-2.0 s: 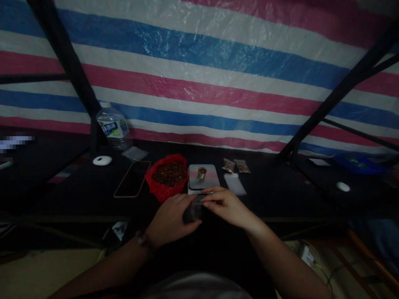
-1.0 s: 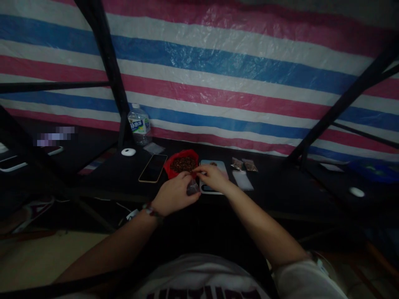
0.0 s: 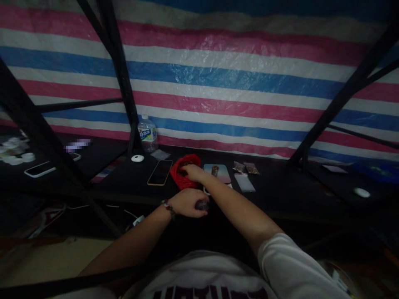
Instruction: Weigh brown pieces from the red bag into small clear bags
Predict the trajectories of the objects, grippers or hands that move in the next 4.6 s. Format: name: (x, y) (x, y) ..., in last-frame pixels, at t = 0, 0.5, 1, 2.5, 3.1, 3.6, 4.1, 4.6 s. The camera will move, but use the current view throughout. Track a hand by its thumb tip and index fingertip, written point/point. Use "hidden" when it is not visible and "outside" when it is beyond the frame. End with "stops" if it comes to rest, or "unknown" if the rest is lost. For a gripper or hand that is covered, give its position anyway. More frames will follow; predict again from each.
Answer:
small clear plastic bag: (201, 205) (201, 203) (201, 202) (200, 200) (200, 200) (201, 193) (201, 195) (198, 188)
left hand: (206, 213)/(207, 204) (205, 213)/(209, 203) (205, 214)/(209, 205) (204, 209)/(208, 202) (204, 209)/(208, 202) (206, 198)/(207, 192) (206, 200)/(207, 195) (203, 192)/(201, 186)
right hand: (185, 174)/(179, 172) (183, 172)/(180, 172) (199, 158)/(195, 157) (216, 167)/(212, 164) (221, 158)/(214, 157) (201, 170)/(199, 169) (189, 164)/(194, 162) (223, 169)/(221, 165)

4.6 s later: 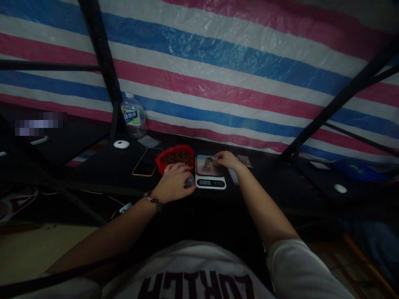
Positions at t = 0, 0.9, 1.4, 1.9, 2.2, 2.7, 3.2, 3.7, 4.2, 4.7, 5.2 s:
small clear plastic bag: (190, 182) (185, 175) (183, 174) (191, 181) (191, 184) (192, 185) (191, 184) (191, 184) (197, 181) (196, 186) (194, 182)
left hand: (195, 187)/(193, 180) (189, 178)/(183, 177) (188, 176)/(181, 175) (196, 186)/(196, 179) (197, 189)/(197, 182) (197, 190)/(198, 183) (196, 189)/(195, 185) (197, 188)/(196, 182) (201, 188)/(202, 175) (203, 193)/(201, 176) (202, 187)/(200, 174)
right hand: (217, 161)/(215, 157) (192, 158)/(192, 156) (191, 157)/(189, 156) (205, 142)/(201, 143) (215, 154)/(213, 154) (209, 158)/(210, 156) (207, 159)/(205, 158) (192, 155)/(191, 154) (204, 176)/(200, 177) (211, 168)/(209, 163) (207, 168)/(207, 161)

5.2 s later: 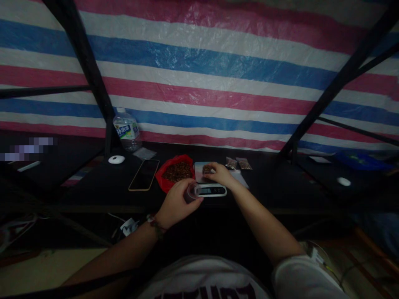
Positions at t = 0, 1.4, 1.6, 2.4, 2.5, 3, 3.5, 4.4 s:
small clear plastic bag: (191, 193) (193, 194) (190, 190) (200, 209) (200, 208) (199, 204) stops
small clear measuring cup: (207, 170) (206, 192) (211, 179) hidden hidden hidden hidden (203, 171)
left hand: (200, 198)/(197, 184) (203, 200)/(200, 189) (200, 197)/(196, 187) (207, 219)/(208, 206) (207, 219)/(207, 207) (206, 212)/(206, 203) stops
right hand: (205, 176)/(204, 168) (211, 200)/(203, 178) (213, 187)/(204, 171) (179, 182)/(169, 177) (178, 184)/(166, 178) (176, 182)/(167, 179) (176, 179)/(170, 181) (190, 163)/(187, 162)

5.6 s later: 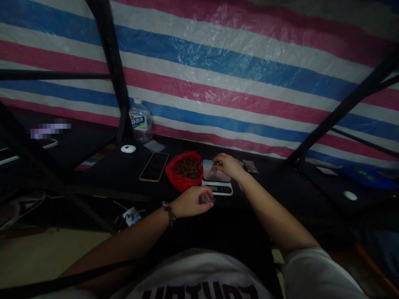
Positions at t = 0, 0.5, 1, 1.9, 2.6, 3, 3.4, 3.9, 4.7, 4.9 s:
left hand: (212, 206)/(213, 200) (212, 205)/(212, 199) (211, 204)/(212, 199) (210, 204)/(211, 197) (203, 205)/(199, 197) (204, 204)/(200, 197) (204, 205)/(201, 196) (204, 207)/(203, 195) (202, 205)/(199, 196) (202, 205)/(199, 196)
right hand: (215, 166)/(212, 163) (217, 163)/(213, 159) (216, 167)/(214, 159) (218, 160)/(217, 160) (189, 177)/(184, 174) (189, 175)/(184, 174) (190, 175)/(185, 175) (195, 182)/(187, 178) (193, 175)/(188, 173) (193, 173)/(188, 173)

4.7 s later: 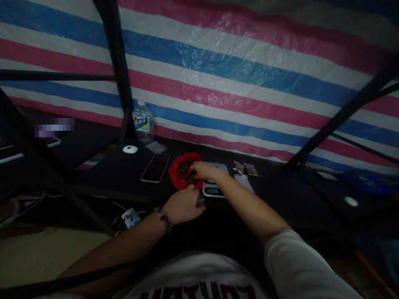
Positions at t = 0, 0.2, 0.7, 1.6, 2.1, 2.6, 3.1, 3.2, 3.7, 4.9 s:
right hand: (194, 177)/(189, 175) (194, 175)/(189, 175) (200, 164)/(196, 163) (217, 167)/(213, 163) (200, 168)/(196, 166) (191, 179)/(186, 175) (190, 178)/(186, 175) (190, 178)/(186, 175) (191, 174)/(187, 172) (218, 166)/(214, 164)

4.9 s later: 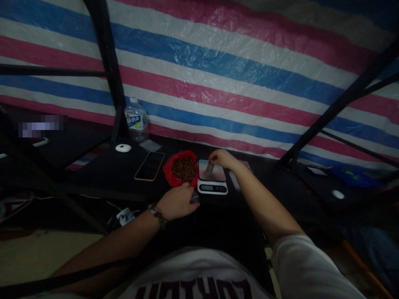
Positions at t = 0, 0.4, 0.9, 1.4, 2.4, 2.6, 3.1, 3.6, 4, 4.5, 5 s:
right hand: (212, 163)/(209, 161) (197, 162)/(191, 162) (187, 171)/(182, 170) (188, 175)/(184, 174) (183, 177)/(178, 169) (180, 178)/(175, 171) (181, 174)/(176, 173) (185, 170)/(180, 170) (211, 158)/(207, 157) (213, 163)/(208, 161) (212, 162)/(209, 159)

